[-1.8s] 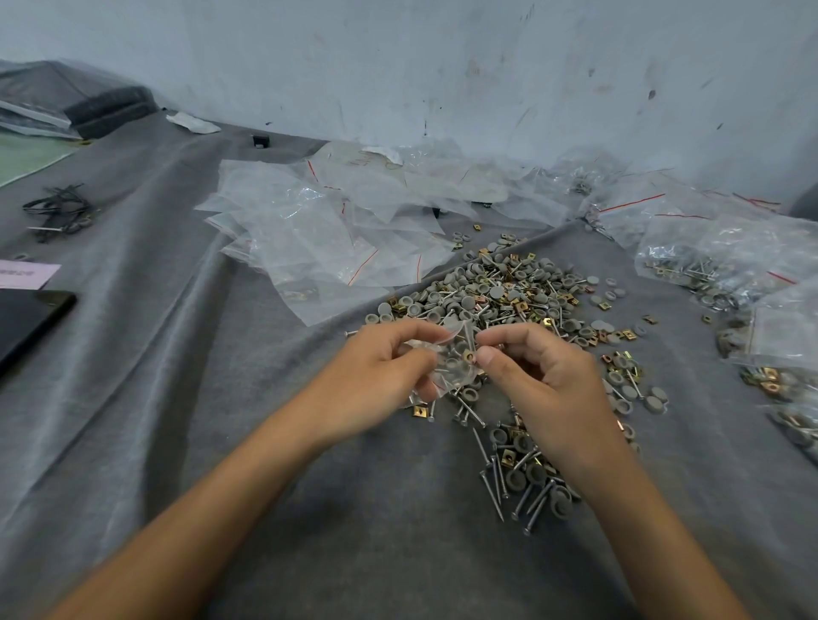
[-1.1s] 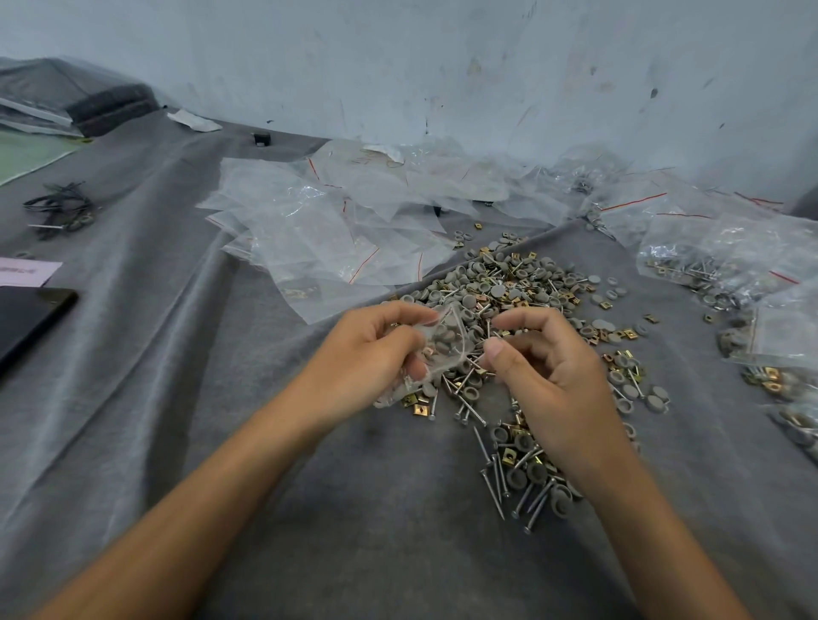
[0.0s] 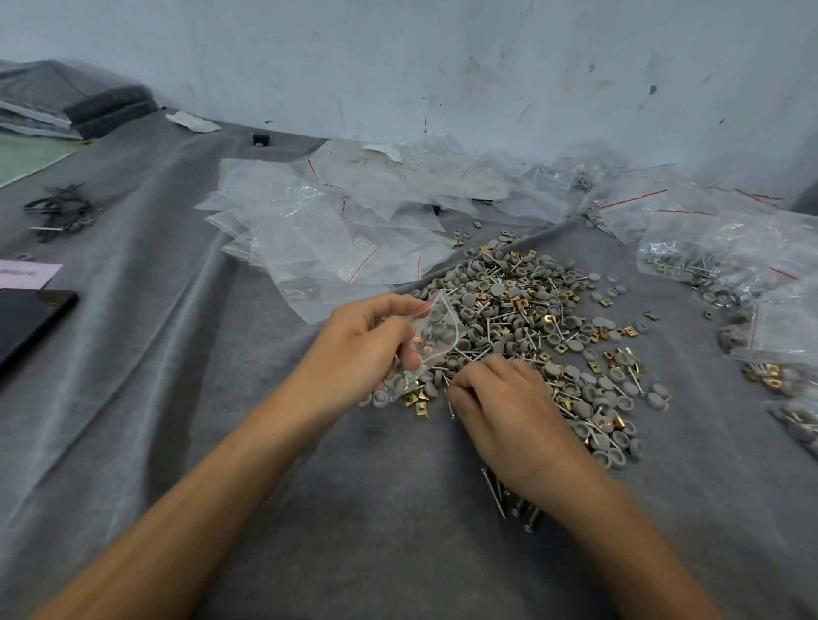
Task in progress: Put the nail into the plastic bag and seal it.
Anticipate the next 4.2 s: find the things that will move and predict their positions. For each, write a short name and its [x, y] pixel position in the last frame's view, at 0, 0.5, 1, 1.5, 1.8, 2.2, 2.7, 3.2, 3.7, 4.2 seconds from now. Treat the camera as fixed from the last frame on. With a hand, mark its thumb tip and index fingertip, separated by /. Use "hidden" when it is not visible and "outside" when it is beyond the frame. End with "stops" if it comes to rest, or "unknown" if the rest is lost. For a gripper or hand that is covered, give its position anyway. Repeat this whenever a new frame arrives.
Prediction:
clear zip bag of nails and fittings: [428, 337] [428, 340] [445, 352] [434, 368] [477, 375] [465, 377] [461, 393] [477, 410] [473, 404] [479, 388]
left hand: [403, 326]/[432, 308] [404, 327]/[432, 309] [423, 345]/[455, 331] [444, 316]/[465, 304] [440, 331]/[442, 325] [441, 329]/[444, 321] [453, 329]/[455, 339] [477, 352]/[477, 358] [467, 346]/[469, 350] [441, 328]/[445, 334]
right hand: [451, 385]/[451, 391] [420, 405]/[423, 396] [499, 331]/[489, 345] [455, 367]/[460, 354] [489, 345]/[497, 331] [483, 346]/[486, 323] [477, 358]/[483, 301] [476, 368]/[483, 364] [501, 362]/[511, 371] [548, 352]/[557, 357]

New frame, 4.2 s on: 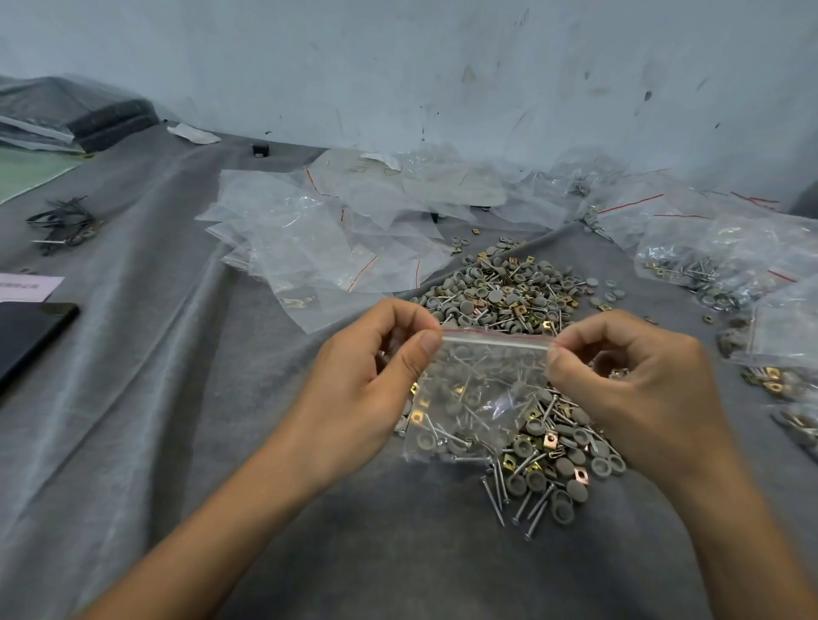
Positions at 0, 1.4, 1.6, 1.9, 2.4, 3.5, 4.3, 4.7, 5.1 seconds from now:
clear zip bag of nails and fittings: [476, 396] outside stops
clear zip bag with red strip: hidden hidden hidden hidden [331, 262] [474, 344] [460, 366] [462, 375] [446, 353]

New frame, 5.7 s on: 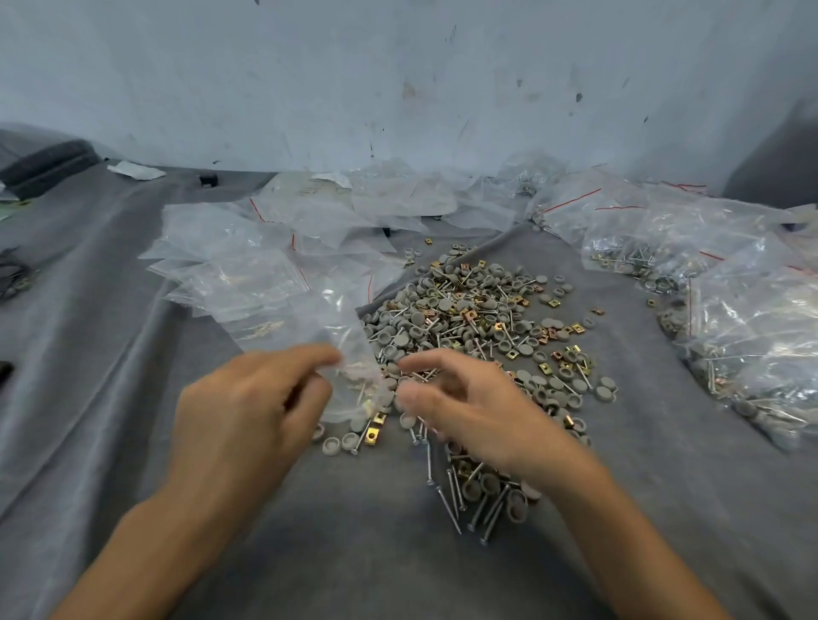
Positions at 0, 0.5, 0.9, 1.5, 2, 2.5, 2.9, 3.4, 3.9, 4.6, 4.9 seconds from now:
clear zip bag with red strip: [335, 364] [341, 363] [352, 364] [355, 370] [358, 369] [364, 373] [365, 379] [370, 370] [368, 366] [371, 373] [374, 375]
grey plastic caps: hidden hidden [450, 372] [478, 358] [464, 358] [423, 387] [405, 382] hidden hidden hidden hidden
grey plastic cap: hidden hidden hidden hidden hidden hidden hidden hidden [472, 432] [451, 365] [414, 391]
left hand: [307, 368]/[332, 350] [348, 394]/[367, 372] [359, 376]/[370, 364] [370, 379]/[370, 371] [369, 379]/[379, 378] [376, 383]/[391, 388] [379, 385]/[404, 382] [358, 368]/[379, 369] [350, 363]/[374, 363] [367, 381]/[388, 379] [374, 383]/[393, 376]
right hand: [405, 385]/[401, 364] [437, 370]/[442, 354] [460, 366]/[453, 368] [485, 359]/[473, 348] [467, 363]/[466, 351] [426, 394]/[420, 377] [418, 378]/[406, 380] [450, 381]/[451, 372] [468, 429]/[468, 432] [451, 362]/[456, 364] [424, 380]/[417, 364]

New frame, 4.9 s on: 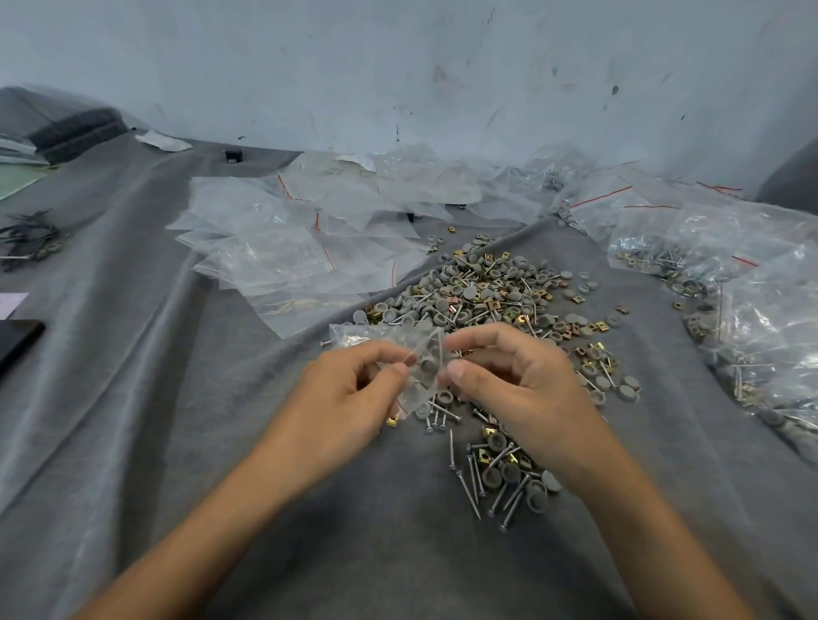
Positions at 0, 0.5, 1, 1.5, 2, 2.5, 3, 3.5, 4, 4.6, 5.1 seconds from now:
grey plastic cap: hidden hidden hidden [493, 346] [449, 365] hidden hidden hidden hidden hidden hidden
grey plastic caps: hidden hidden hidden hidden hidden hidden hidden hidden hidden [451, 359] [468, 349]
left hand: [402, 364]/[421, 358] [388, 352]/[407, 349] [385, 350]/[405, 348] [393, 358]/[413, 356] [401, 364]/[423, 355] [390, 354]/[411, 350] [379, 345]/[400, 345] [385, 349]/[406, 348] [384, 350]/[406, 347] [405, 370]/[422, 365] [374, 338]/[399, 339]
right hand: [453, 365]/[449, 348] [453, 385]/[457, 371] [469, 374]/[466, 369] [497, 345]/[494, 348] [454, 367]/[446, 360] [466, 354]/[460, 335] [418, 408]/[410, 394] [426, 405]/[422, 393] [458, 374]/[454, 370] [462, 355]/[445, 350] [471, 354]/[460, 353]

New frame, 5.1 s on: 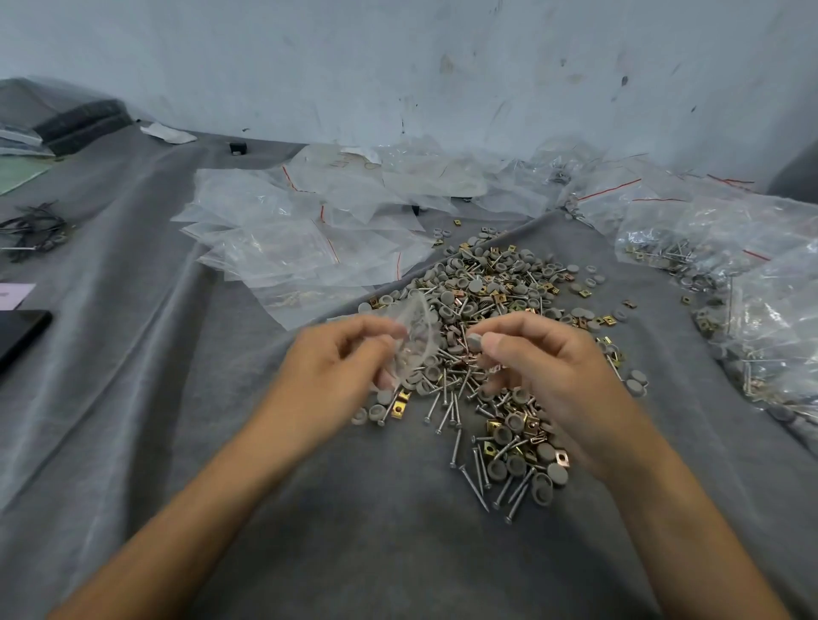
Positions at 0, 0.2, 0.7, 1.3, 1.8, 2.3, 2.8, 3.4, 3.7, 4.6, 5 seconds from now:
clear zip bag with red strip: [404, 336] [330, 310] [256, 262] [398, 348] [396, 345] [397, 344] [403, 345] [399, 337] [398, 337] [400, 341] [405, 347]
few steel nails: hidden hidden hidden hidden hidden [446, 353] [430, 361] hidden hidden hidden hidden
pair of steel nails: hidden hidden hidden hidden [461, 414] [461, 414] [461, 414] [461, 414] [457, 410] [467, 336] [437, 345]
left hand: [380, 330]/[405, 331] [281, 273]/[306, 266] [242, 257]/[265, 250] [399, 358]/[413, 356] [391, 350]/[407, 352] [398, 349]/[412, 352] [402, 356]/[422, 352] [386, 345]/[409, 337] [387, 343]/[408, 336] [394, 349]/[417, 345] [402, 358]/[424, 352]
right hand: [478, 346]/[466, 345] [456, 402]/[455, 402] [430, 406]/[458, 408] [452, 403]/[472, 403] [482, 371]/[489, 387] [458, 362]/[461, 374] [445, 368]/[441, 357] [456, 394]/[481, 404] [452, 416]/[471, 414] [468, 354]/[474, 370] [448, 352]/[449, 358]

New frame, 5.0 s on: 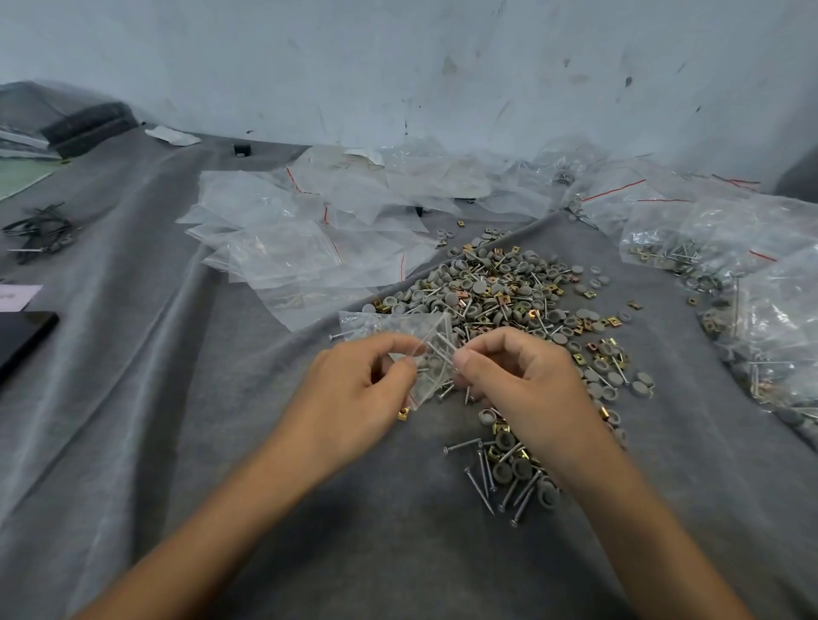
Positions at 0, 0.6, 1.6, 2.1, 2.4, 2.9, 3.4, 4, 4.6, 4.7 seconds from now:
clear zip bag with red strip: [410, 349] [407, 337] [403, 336] [409, 339] [414, 348] [411, 345] [414, 348] [271, 285] [228, 265] [242, 278]
steel nails: hidden hidden hidden [480, 330] [438, 356] [445, 344] [435, 356] hidden hidden hidden
left hand: [407, 359]/[429, 354] [399, 346]/[419, 338] [388, 339]/[411, 328] [404, 350]/[423, 338] [416, 359]/[431, 350] [416, 356]/[431, 345] [419, 358]/[435, 350] [249, 228]/[281, 218] [205, 212]/[249, 198] [206, 207]/[248, 193]
right hand: [453, 354]/[454, 360] [468, 348]/[461, 328] [454, 379]/[453, 372] [495, 328]/[485, 353] [458, 351]/[449, 352] [470, 343]/[445, 333] [452, 362]/[443, 359] [475, 346]/[461, 344] [447, 385]/[433, 380] [448, 386]/[434, 381]

